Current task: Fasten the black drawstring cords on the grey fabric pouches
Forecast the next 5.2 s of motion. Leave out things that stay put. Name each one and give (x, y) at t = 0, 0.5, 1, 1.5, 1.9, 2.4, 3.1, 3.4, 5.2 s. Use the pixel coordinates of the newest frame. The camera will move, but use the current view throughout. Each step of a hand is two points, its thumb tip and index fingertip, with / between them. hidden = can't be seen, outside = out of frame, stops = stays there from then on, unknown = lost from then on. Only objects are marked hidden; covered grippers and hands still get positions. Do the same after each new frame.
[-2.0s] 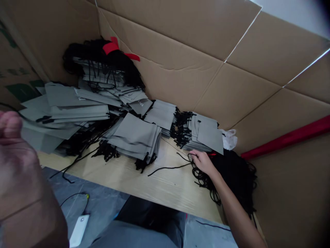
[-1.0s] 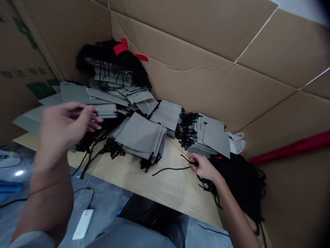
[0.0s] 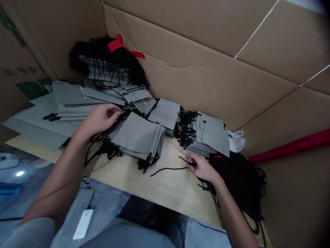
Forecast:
black drawstring cord: (91, 143) (86, 158) (86, 158) (87, 158) hidden hidden hidden hidden hidden
stack of grey fabric pouches: (138, 138) (138, 138) (138, 138) (141, 136) (139, 137) (137, 135) (132, 125) stops
grey INTEX drawstring pouch: hidden hidden hidden hidden hidden hidden (179, 97) (204, 91) (214, 136)
left hand: (120, 116)/(120, 114) (109, 132)/(110, 133) (107, 124)/(106, 126) (128, 133)/(129, 125) (123, 127)/(128, 123) (126, 130)/(126, 120) (166, 79)/(166, 94) (183, 127)/(179, 125) (191, 135)/(195, 140)
right hand: (188, 165)/(186, 160) (186, 164)/(186, 164) (186, 164)/(185, 161) (165, 134)/(169, 131) (157, 135)/(164, 128) (154, 132)/(162, 126) (169, 127)/(166, 127) (204, 109)/(201, 110) (161, 126)/(158, 120)

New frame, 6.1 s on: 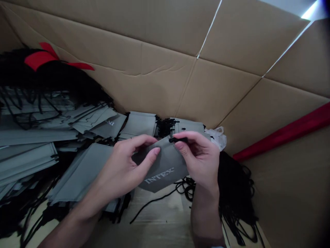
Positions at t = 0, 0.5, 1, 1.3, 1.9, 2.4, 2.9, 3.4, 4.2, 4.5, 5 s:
grey INTEX drawstring pouch: (162, 165) (155, 168) (159, 173) (158, 179) (151, 175) (154, 175) (149, 182) (158, 184) (155, 197) (151, 162) (151, 176)
left hand: (160, 151)/(161, 146) (161, 150)/(163, 147) (159, 158)/(164, 156) (158, 160)/(161, 161) (153, 153)/(157, 155) (155, 155)/(157, 155) (153, 157)/(156, 160) (155, 158)/(160, 157) (157, 158)/(157, 155) (159, 155)/(161, 149) (156, 159)/(157, 158)
right hand: (176, 141)/(174, 137) (167, 149)/(166, 146) (168, 153)/(165, 153) (165, 155)/(163, 154) (163, 156)/(159, 153) (165, 154)/(162, 153) (164, 157)/(160, 156) (166, 155)/(163, 153) (166, 154)/(164, 156) (167, 150)/(165, 152) (166, 156)/(162, 157)

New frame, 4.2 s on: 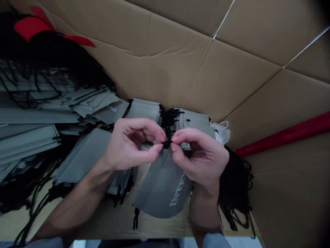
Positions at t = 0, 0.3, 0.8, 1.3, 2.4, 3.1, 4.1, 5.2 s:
grey INTEX drawstring pouch: (162, 185) (158, 150) (158, 164) (163, 154) (143, 185) (152, 174) (150, 190) (169, 210)
left hand: (165, 146)/(166, 142) (167, 143)/(171, 137) (163, 147)/(165, 146) (172, 146)/(169, 146) (160, 154)/(155, 163) (163, 152)/(163, 158) (165, 160)/(153, 171) (179, 174)/(156, 182)
right hand: (175, 143)/(174, 145) (176, 139)/(175, 140) (174, 144)/(172, 146) (180, 138)/(182, 137) (173, 151)/(176, 144) (178, 142)/(177, 144) (177, 149)/(176, 142) (179, 147)/(176, 152)

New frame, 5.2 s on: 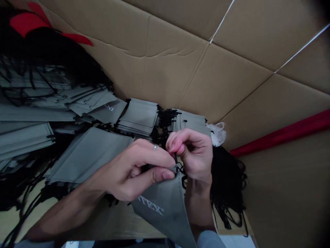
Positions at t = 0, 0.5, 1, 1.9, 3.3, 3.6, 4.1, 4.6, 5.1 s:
grey INTEX drawstring pouch: (162, 205) (163, 156) (155, 169) (147, 155) (156, 169) (159, 171) (155, 178) (154, 171) (147, 184)
left hand: (174, 171)/(151, 179) (155, 140)/(159, 146) (154, 116)/(144, 142) (140, 111)/(138, 135) (160, 138)/(160, 133) (157, 138)/(155, 136) (159, 139)/(157, 133) (162, 138)/(160, 145) (160, 146)/(156, 157)
right hand: (174, 145)/(171, 150) (167, 143)/(168, 137) (158, 150)/(156, 150) (164, 144)/(160, 132) (164, 137)/(157, 136) (158, 138)/(153, 137) (164, 135)/(159, 135) (173, 140)/(175, 119) (173, 133)/(166, 139)

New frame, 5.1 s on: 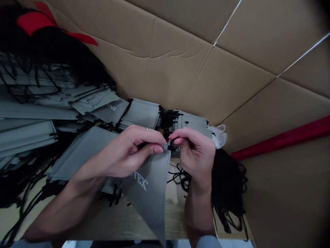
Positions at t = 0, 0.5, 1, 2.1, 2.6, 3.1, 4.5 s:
grey INTEX drawstring pouch: (150, 185) (160, 192) (137, 166) (157, 158) (159, 172) (149, 188) (162, 175)
left hand: (164, 147)/(160, 158) (170, 146)/(166, 154) (128, 141)/(133, 145) (165, 143)/(168, 142) (161, 150)/(163, 152) (159, 154)/(161, 155) (159, 152)/(162, 157)
right hand: (177, 134)/(169, 141) (182, 138)/(174, 138) (168, 135)/(166, 133) (172, 144)/(170, 143) (170, 151)/(168, 149) (168, 156)/(167, 152) (171, 153)/(169, 155)

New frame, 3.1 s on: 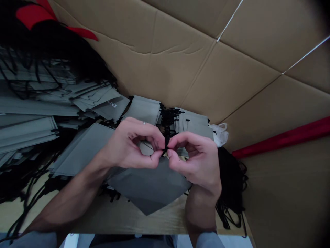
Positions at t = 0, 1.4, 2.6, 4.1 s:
grey INTEX drawstring pouch: (150, 185) (163, 172) (160, 181) (159, 179)
right hand: (169, 154)/(168, 149) (172, 150)/(170, 152) (175, 151)/(173, 154) (177, 150)/(176, 153)

